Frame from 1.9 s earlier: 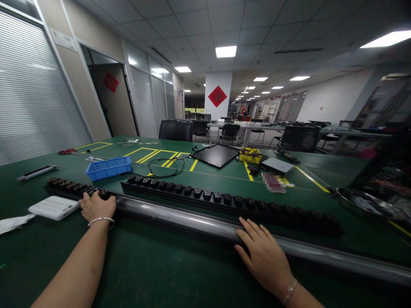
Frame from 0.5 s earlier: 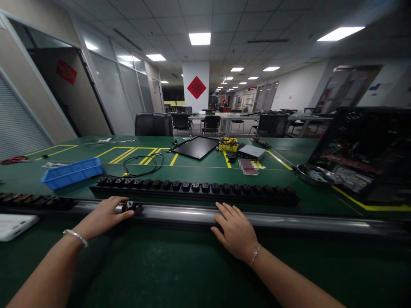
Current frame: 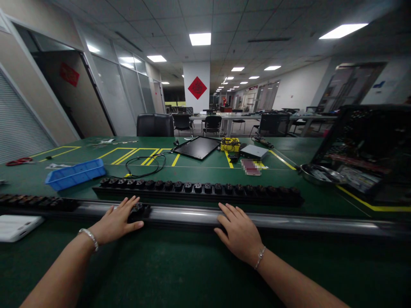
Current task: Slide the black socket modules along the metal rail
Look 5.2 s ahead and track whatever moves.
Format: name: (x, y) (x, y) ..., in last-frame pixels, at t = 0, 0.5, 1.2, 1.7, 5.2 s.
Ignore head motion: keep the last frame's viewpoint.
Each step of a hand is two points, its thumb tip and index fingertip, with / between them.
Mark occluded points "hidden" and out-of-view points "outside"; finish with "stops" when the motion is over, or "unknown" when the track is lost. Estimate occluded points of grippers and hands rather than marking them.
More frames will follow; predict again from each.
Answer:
black socket module: (141, 211) (183, 213) (213, 216) (225, 215) hidden
left hand: (142, 222)/(138, 199) (186, 230)/(180, 203) (211, 237)/(211, 211) (208, 232)/(208, 212) (206, 229)/(206, 214)
right hand: (217, 228)/(218, 221) (218, 227)/(219, 221) (219, 231)/(209, 212) (220, 229)/(218, 221) (284, 187)/(287, 172)

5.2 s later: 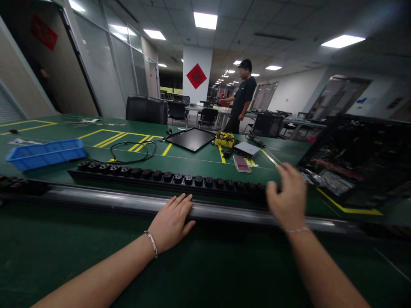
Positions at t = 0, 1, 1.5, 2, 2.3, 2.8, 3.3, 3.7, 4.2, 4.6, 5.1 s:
black socket module: (37, 187) (33, 186) (32, 186) (37, 186) (40, 188) (61, 192) (108, 196) (173, 205) (197, 209) (197, 208) (210, 209)
right hand: (275, 185)/(280, 171) (200, 222)/(194, 216) unknown

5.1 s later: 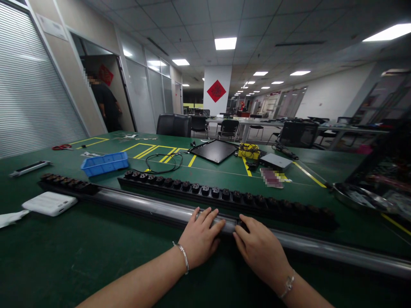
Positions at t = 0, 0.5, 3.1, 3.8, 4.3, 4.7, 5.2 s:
black socket module: (243, 226) (265, 228) hidden hidden hidden hidden hidden
right hand: (238, 231)/(236, 231) (267, 231)/(258, 231) unknown

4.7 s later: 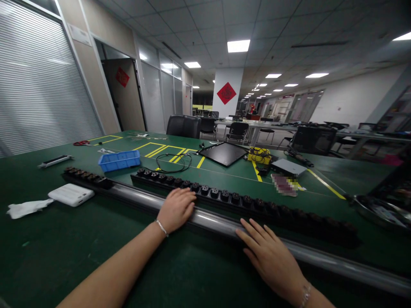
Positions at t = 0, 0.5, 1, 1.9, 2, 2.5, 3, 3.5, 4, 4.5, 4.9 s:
black socket module: (107, 184) (109, 186) (112, 185) (118, 186) (118, 186) (134, 192) (149, 198) (163, 205) (180, 210) (205, 219) (220, 224)
left hand: (191, 203)/(195, 198) (119, 184)/(102, 178) (118, 186)/(105, 179) (123, 186)/(110, 182) (124, 186)/(112, 183) (139, 191)/(132, 192) (145, 200)/(147, 192) (160, 219)/(162, 196) (178, 233)/(177, 200) (203, 245)/(201, 208) (220, 250)/(217, 214)

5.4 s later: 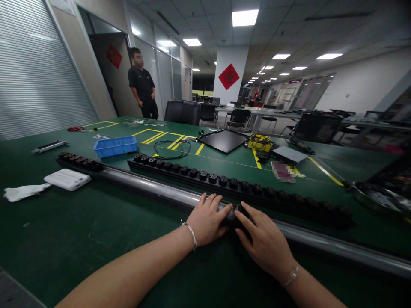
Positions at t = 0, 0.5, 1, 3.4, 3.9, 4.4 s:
black socket module: (236, 213) (267, 222) (313, 234) hidden hidden hidden
black socket module: (97, 167) (97, 167) (97, 167) (97, 167) (97, 167) (105, 171)
left hand: (229, 228)/(232, 205) (228, 228)/(231, 204) (227, 227)/(229, 204) (228, 226)/(228, 203) (169, 173)/(168, 165) (114, 171)/(98, 166)
right hand: (241, 229)/(235, 213) (267, 224)/(263, 216) (317, 239)/(308, 233) (299, 204)/(297, 183) (242, 228)/(234, 215) (241, 227)/(234, 218)

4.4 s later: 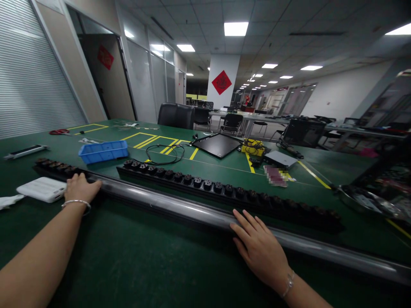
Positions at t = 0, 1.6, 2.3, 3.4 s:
black socket module: (91, 179) (87, 176) (84, 175) (101, 178)
left hand: (102, 178)/(82, 174) (102, 178)/(72, 168) (98, 175)/(70, 169) (109, 181)/(103, 177)

